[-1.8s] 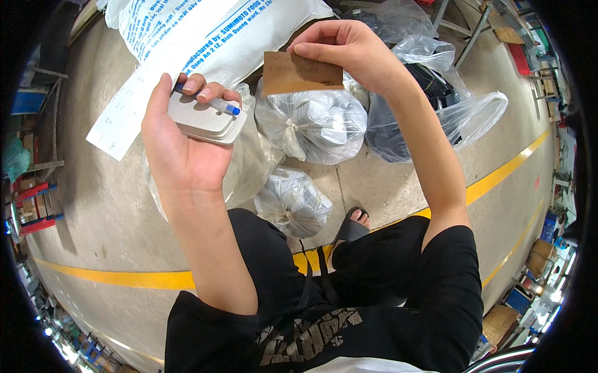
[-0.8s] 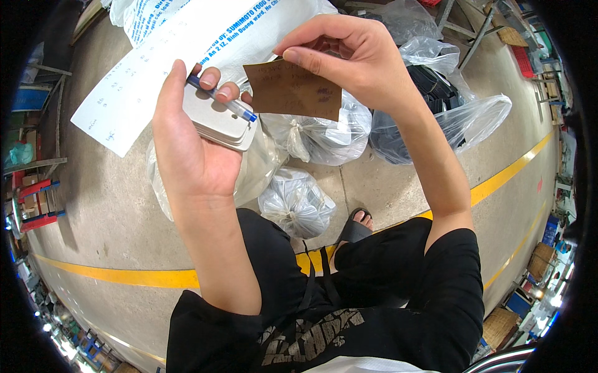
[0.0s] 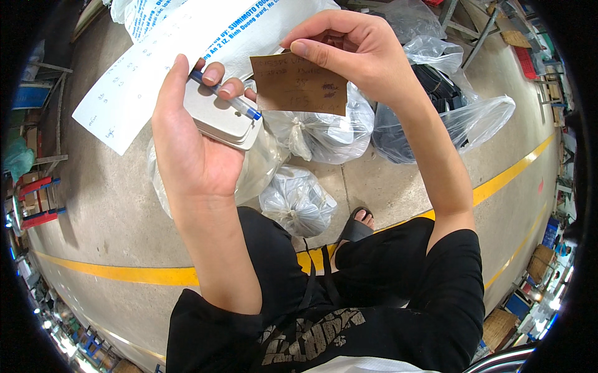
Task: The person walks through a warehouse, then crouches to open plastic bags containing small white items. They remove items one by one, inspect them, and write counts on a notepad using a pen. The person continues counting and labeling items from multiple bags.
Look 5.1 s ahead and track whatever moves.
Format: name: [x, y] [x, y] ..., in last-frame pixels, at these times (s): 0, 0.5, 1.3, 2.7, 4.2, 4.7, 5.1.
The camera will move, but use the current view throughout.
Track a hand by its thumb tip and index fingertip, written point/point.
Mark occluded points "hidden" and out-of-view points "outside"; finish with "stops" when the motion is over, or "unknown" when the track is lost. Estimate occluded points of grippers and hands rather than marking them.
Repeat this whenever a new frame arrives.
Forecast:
brown cardboard label: [299, 84] [302, 82] [312, 76] hidden [309, 99] stops
white paper tally sheet: [154, 65] [158, 64] [158, 63] [160, 47] [143, 45] [144, 38] [170, 12]
blue ballpoint pen: [226, 95] [229, 95] [233, 95] [248, 96] [259, 37] [289, 43] [332, 84]
stack of gray flat pieces with a hole: [221, 117] [225, 116] [228, 117] [233, 115] [213, 88] [203, 97] [220, 95]
left hand: [182, 61]/[202, 63] [183, 59]/[206, 61] [187, 59]/[209, 60] [192, 48]/[224, 48] [153, 55]/[191, 23] [135, 76]/[184, 39] [138, 78]/[189, 39]
right hand: [300, 52]/[291, 44] [303, 48]/[293, 44] [312, 44]/[304, 38] [307, 116]/[298, 89] [306, 49]/[286, 34] [310, 29]/[304, 37] [296, 57]/[289, 78]

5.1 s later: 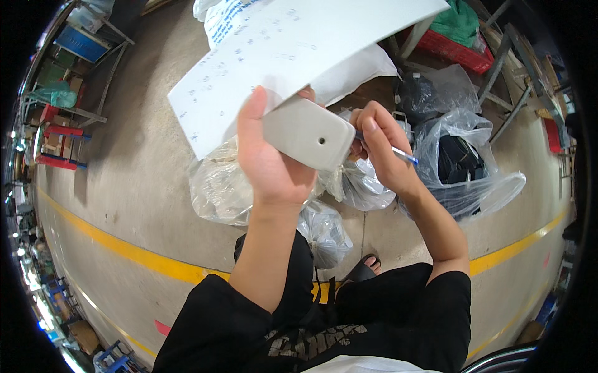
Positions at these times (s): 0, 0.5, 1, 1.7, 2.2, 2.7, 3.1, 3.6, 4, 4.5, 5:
white paper tally sheet: [285, 51] [295, 31] [243, 41] [291, 63] [364, 89] [380, 95] [375, 99] [372, 99] [358, 83] [261, 67] [192, 82]
blue ballpoint pen: [385, 146] [379, 168] [356, 166] [463, 211] [470, 177] [469, 203] [455, 198] [452, 200] [491, 185] [406, 145] [301, 242]
stack of gray flat pieces with a hole: [307, 132] [302, 137] [275, 140] [316, 135] [382, 180] [388, 185] [385, 183] [382, 183] [367, 170] [283, 132] [250, 124]
left hand: [246, 94]/[293, 79] [244, 89]/[290, 92] [225, 94]/[264, 69] [283, 91]/[297, 75] [359, 112]/[393, 119] [367, 132]/[376, 120] [375, 142]/[383, 129] [371, 140]/[374, 122] [330, 114]/[373, 110] [226, 94]/[262, 71] [205, 99]/[237, 70]
right hand: [366, 120]/[355, 133] [361, 148]/[346, 143] [346, 153]/[337, 162] [482, 199]/[435, 170] [488, 133]/[438, 124] [478, 156]/[437, 152] [445, 135]/[421, 147] [443, 134]/[418, 147] [528, 190]/[467, 139] [391, 117]/[380, 122] [321, 254]/[318, 249]

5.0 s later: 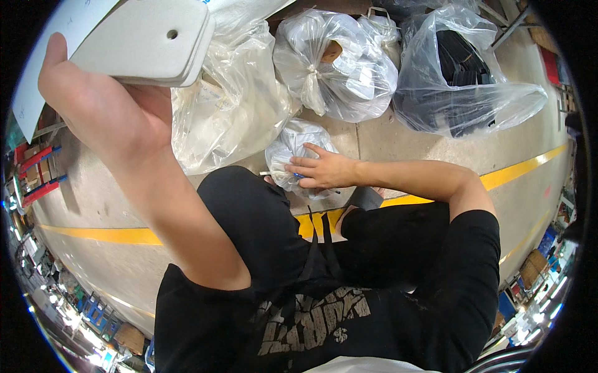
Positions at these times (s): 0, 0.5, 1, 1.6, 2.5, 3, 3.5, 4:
white paper tally sheet: [51, 42] [35, 96] [78, 18] outside outside outside outside outside
blue ballpoint pen: [285, 173] [328, 155] [416, 28] [380, 7] outside hidden [562, 137] [542, 119]
stack of gray flat pieces with a hole: [145, 45] [150, 51] [141, 46] [150, 39] [231, 37] [367, 63] [361, 94] [348, 96]
small knotted clear bag of gray pieces: [301, 157] [327, 155] [357, 66] [341, 65] [336, 194] stops
right hand: [311, 184]/[306, 179] [318, 147]/[316, 141] [380, 13]/[394, 27] [359, 7]/[367, 17] unknown

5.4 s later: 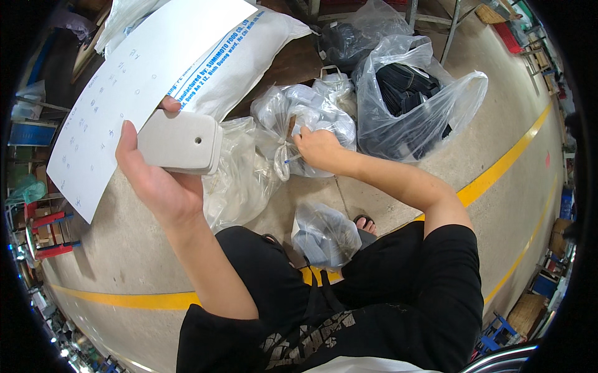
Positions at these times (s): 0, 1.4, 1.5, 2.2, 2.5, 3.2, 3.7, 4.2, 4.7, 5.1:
brown cardboard label: [292, 125] [326, 157] [326, 157] [326, 157] [326, 157] hidden hidden hidden hidden hidden
white paper tally sheet: [126, 89] [149, 79] [146, 81] [168, 64] [187, 54] [177, 56] [135, 86] [119, 87] [144, 72] [170, 65]
blue ballpoint pen: [295, 158] hidden hidden [355, 89] [344, 114] [392, 90] [313, 201] [319, 194] [325, 178] [312, 156]
stack of gray flat pieces with a hole: [180, 143] [194, 135] [191, 138] [215, 126] [226, 112] [218, 114] [207, 131] [196, 138] [205, 136] [210, 140]
large knotted clear bag of white pieces: [305, 129] [331, 134] stops
small clear bag with crumpled white label: [335, 90] [335, 93] [331, 95] [324, 98] [318, 97] [327, 119] [296, 179] [298, 174] [308, 154] [301, 156]
left hand: [126, 128]/[144, 97] [139, 117]/[159, 89] [139, 118]/[160, 89] [170, 97]/[209, 77] [188, 83]/[226, 69] [170, 86]/[203, 66] [150, 108]/[188, 79] [136, 119]/[171, 86] [154, 112]/[182, 89] [162, 110]/[189, 89]
right hand: [305, 151]/[305, 142] [339, 105]/[349, 107] [340, 104]/[350, 107] [344, 101]/[346, 109] [339, 122]/[346, 126] [362, 110]/[374, 116] [323, 201]/[311, 182] [326, 175]/[320, 174] [336, 178]/[322, 159] [307, 163]/[314, 132]

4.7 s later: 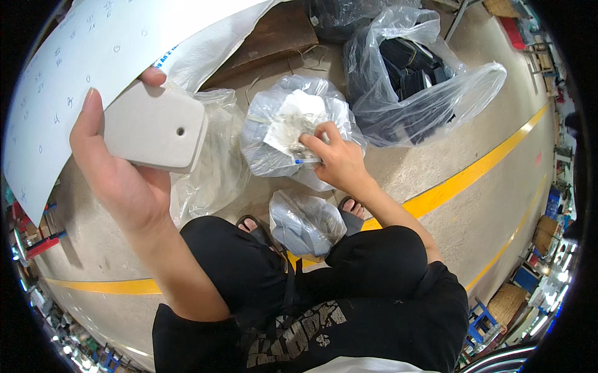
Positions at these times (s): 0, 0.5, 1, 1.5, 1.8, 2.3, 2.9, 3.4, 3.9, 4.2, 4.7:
white paper tally sheet: [75, 61] [107, 43] [116, 38] [113, 40] [114, 47] [108, 49] [113, 59] [92, 70] [88, 66] [88, 76] [82, 91]
blue ballpoint pen: [309, 161] [295, 136] [311, 116] [301, 168] [292, 190] [283, 188] [288, 185] [283, 190] [278, 203] [282, 165] [279, 160]
stack of gray flat pieces with a hole: [154, 128] [161, 131] [156, 135] [154, 138] [151, 140] [146, 143] [146, 145] [138, 152] [135, 158] stops
small clear bag with crumpled white label: [290, 135] [280, 140] [284, 135] [282, 140] [278, 146] [275, 146] [277, 147] [274, 149] [276, 144] [273, 143] [271, 144]
left hand: [87, 109]/[126, 70] [97, 104]/[134, 68] [96, 108]/[133, 74] [94, 112]/[137, 80] [86, 120]/[134, 83] [86, 127]/[126, 87] [83, 130]/[122, 87] [83, 132]/[107, 96] [77, 145]/[106, 104] [80, 143]/[110, 103] [76, 146]/[111, 103]
right hand: [322, 160]/[307, 140] [289, 144]/[298, 108] [313, 125]/[307, 102] [309, 162]/[294, 154] [303, 185]/[275, 169] [296, 186]/[273, 165] [305, 184]/[286, 170] [291, 191]/[275, 173] [278, 184]/[272, 175] [279, 175]/[285, 144] [276, 171]/[282, 134]

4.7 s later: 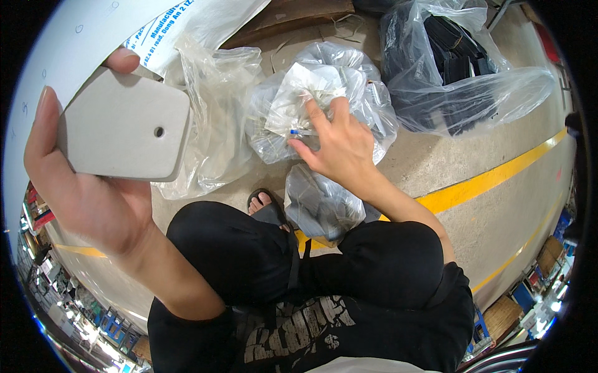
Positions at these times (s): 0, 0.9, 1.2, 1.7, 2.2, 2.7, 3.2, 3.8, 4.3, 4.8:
white paper tally sheet: [61, 47] [76, 31] [76, 28] [80, 37] [57, 59] [59, 30] hidden hidden hidden hidden
blue ballpoint pen: [305, 132] [301, 140] [301, 154] [306, 114] [330, 107] hidden hidden hidden hidden hidden
stack of gray flat pieces with a hole: [126, 126] [124, 128] [130, 125] [126, 128] [116, 137] [119, 103] [102, 107] [139, 74] [171, 67] [173, 76]
small clear bag with crumpled white label: [297, 112] [298, 113] [300, 112] [297, 108] [295, 106] [282, 134] stops
left hand: [51, 113]/[96, 55] [53, 119]/[93, 58] [62, 106]/[101, 58] [51, 123]/[99, 59] [42, 123]/[87, 63] [62, 69]/[112, 15] [36, 81]/[94, 10] [50, 49]/outside [58, 37]/outside [65, 43]/outside
right hand: [300, 144]/[311, 103] [301, 147]/[311, 112] [297, 150]/[299, 127] [302, 133]/[316, 90] [320, 126]/[337, 84] unknown

